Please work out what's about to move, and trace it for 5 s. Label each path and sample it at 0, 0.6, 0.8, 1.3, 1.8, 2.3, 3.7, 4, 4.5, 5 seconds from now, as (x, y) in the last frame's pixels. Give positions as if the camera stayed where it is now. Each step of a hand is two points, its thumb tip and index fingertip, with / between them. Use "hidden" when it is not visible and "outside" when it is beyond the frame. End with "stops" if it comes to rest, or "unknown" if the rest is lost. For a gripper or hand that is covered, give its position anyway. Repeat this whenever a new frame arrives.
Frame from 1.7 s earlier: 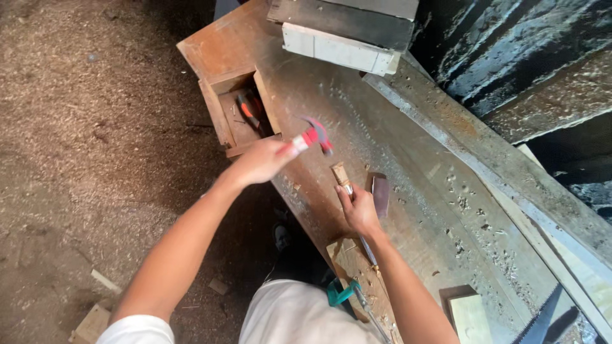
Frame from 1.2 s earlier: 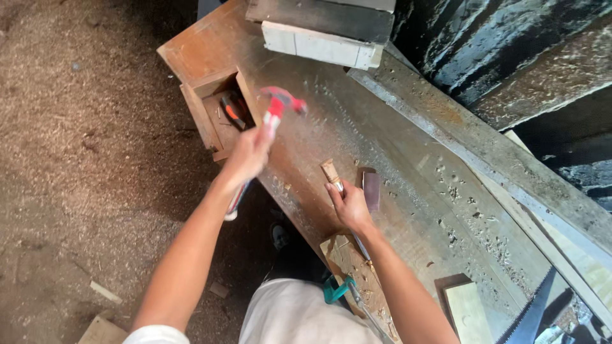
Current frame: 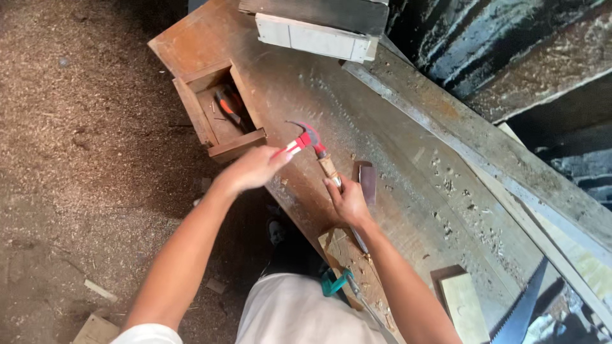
red claw hammer: (277, 156) (258, 132) (277, 159) (264, 138) (271, 154) (263, 149) (334, 164) (339, 165) (376, 148) (354, 158)
left hand: (288, 152)/(275, 170) (266, 124)/(268, 147) (293, 152)/(287, 160) (278, 127)/(278, 146) (285, 155)/(277, 167) (276, 144)/(273, 159) (338, 155)/(344, 162) (344, 156)/(347, 158) (338, 150)/(333, 150) (353, 167)/(330, 148)
right hand: (327, 184)/(332, 190) (328, 184)/(335, 191) (329, 185)/(332, 189) (329, 184)/(337, 193) (327, 186)/(336, 195) (330, 186)/(338, 195) (341, 191)/(349, 176) (327, 202)/(344, 188) (367, 175)/(380, 173) (364, 183)/(363, 147)

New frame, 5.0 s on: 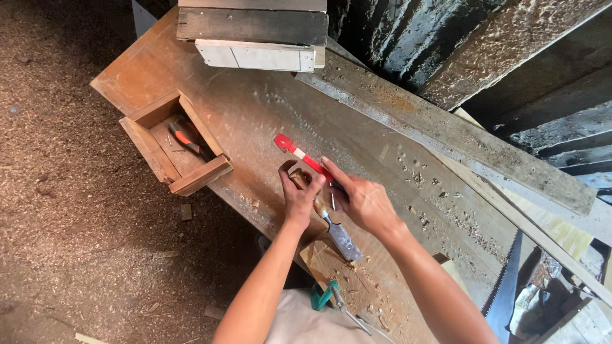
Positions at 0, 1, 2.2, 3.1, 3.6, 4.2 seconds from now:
red claw hammer: (319, 170) (349, 144) (326, 114) (330, 107) (334, 114) (326, 114)
left hand: (321, 177)/(297, 161) (308, 171)/(312, 187) (319, 170)/(316, 184) stops
right hand: (334, 193)/(327, 158) (357, 153)/(367, 150) (340, 122)/(346, 121) (344, 116)/(348, 110) (348, 121)/(352, 117) (339, 118)/(340, 113)

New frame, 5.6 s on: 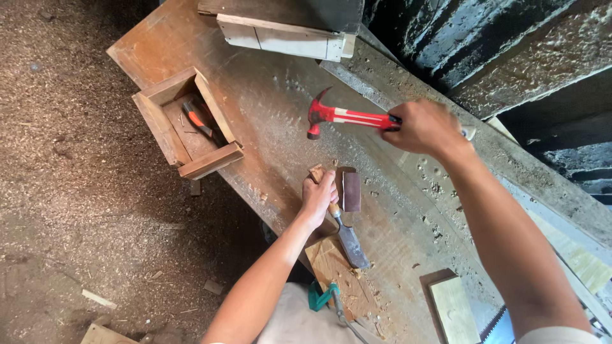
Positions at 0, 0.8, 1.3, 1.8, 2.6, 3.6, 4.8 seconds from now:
red claw hammer: (375, 120) (381, 113) (368, 110) (359, 101) (367, 101) (371, 125) (384, 239)
right hand: (383, 137)/(392, 131) (392, 123)/(393, 122) (384, 118)/(389, 115) (375, 108)/(381, 108) (377, 116)/(383, 113) (370, 135)/(383, 133) (377, 258)/(386, 265)

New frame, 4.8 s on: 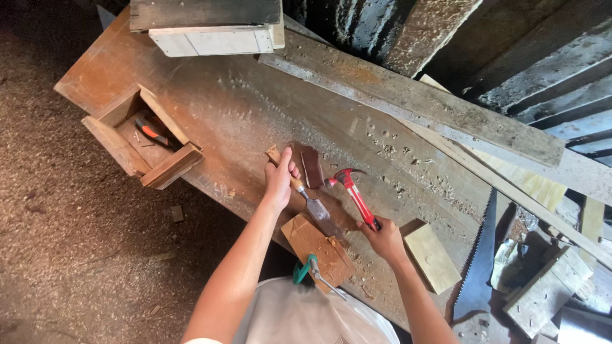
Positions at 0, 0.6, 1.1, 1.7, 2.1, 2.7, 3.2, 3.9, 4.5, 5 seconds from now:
red claw hammer: (361, 205) (350, 127) (320, 80) (321, 101) (314, 82) (327, 97) (326, 96) (348, 90) (354, 97) (358, 65)
wooden-handled chisel: (301, 189) (308, 188) (311, 187) (314, 186) (312, 188) (316, 185) stops
left hand: (289, 149)/(288, 161) (297, 148)/(296, 160) (304, 151)/(305, 160) (306, 151)/(307, 161) (307, 151)/(307, 161) (308, 151)/(307, 160) (311, 151)/(309, 161) (322, 152)/(318, 161) stops
right hand: (359, 224)/(369, 229) (356, 141)/(362, 136) (336, 94)/(339, 92) (330, 97)/(334, 92) (328, 92)/(333, 88) (336, 90)/(345, 89) (342, 91)/(345, 90) (363, 98)/(365, 98) (366, 101)/(367, 100) (366, 82)/(376, 80)

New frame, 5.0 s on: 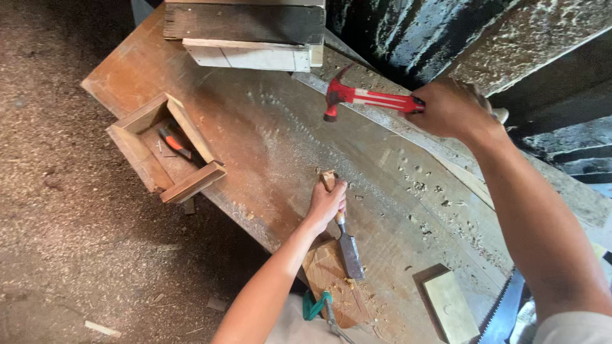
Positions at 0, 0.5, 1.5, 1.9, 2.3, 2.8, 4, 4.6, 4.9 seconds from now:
red claw hammer: (398, 102) (381, 120) (379, 128) (375, 168) (387, 171) (396, 144) (377, 150) (383, 131) (376, 135)
wooden-handled chisel: (340, 221) (341, 221) (344, 223) (347, 231) (339, 228) (335, 217) stops
left hand: (346, 185)/(342, 194) (345, 183)/(342, 192) (349, 184)/(344, 195) (357, 193)/(350, 207) (348, 189)/(341, 204) (339, 180)/(333, 188) (345, 182)/(340, 190) stops
right hand: (404, 122)/(415, 119) (396, 137)/(397, 135) (384, 144)/(392, 141) (375, 184)/(388, 182) (386, 190)/(398, 186) (397, 160)/(407, 154) (388, 156)/(394, 158) (391, 148)/(392, 146) (387, 146)/(391, 145)

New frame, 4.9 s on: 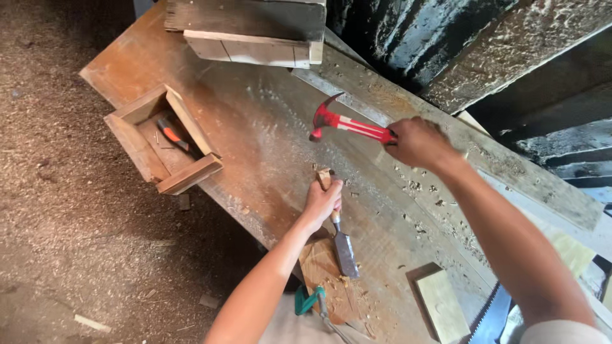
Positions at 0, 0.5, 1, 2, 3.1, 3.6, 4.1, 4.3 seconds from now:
red claw hammer: (377, 133) (374, 170) (378, 210) (390, 195) (382, 192) (358, 256) (366, 277) (371, 284)
wooden-handled chisel: (336, 220) (353, 240) (313, 214) (327, 214) (326, 215) (313, 223) (302, 273) (300, 286)
left hand: (341, 180)/(336, 189) (372, 221)/(362, 229) (305, 168)/(303, 181) (334, 173)/(330, 184) (332, 174)/(328, 189) (297, 201)/(307, 194) (294, 276)/(294, 254) (293, 294)/(295, 273)
right hand: (388, 145)/(391, 144) (379, 181)/(387, 179) (377, 227)/(387, 225) (389, 215)/(399, 212) (375, 210)/(384, 211) (337, 276)/(355, 281) (344, 287)/(360, 296) (354, 295)/(361, 303)

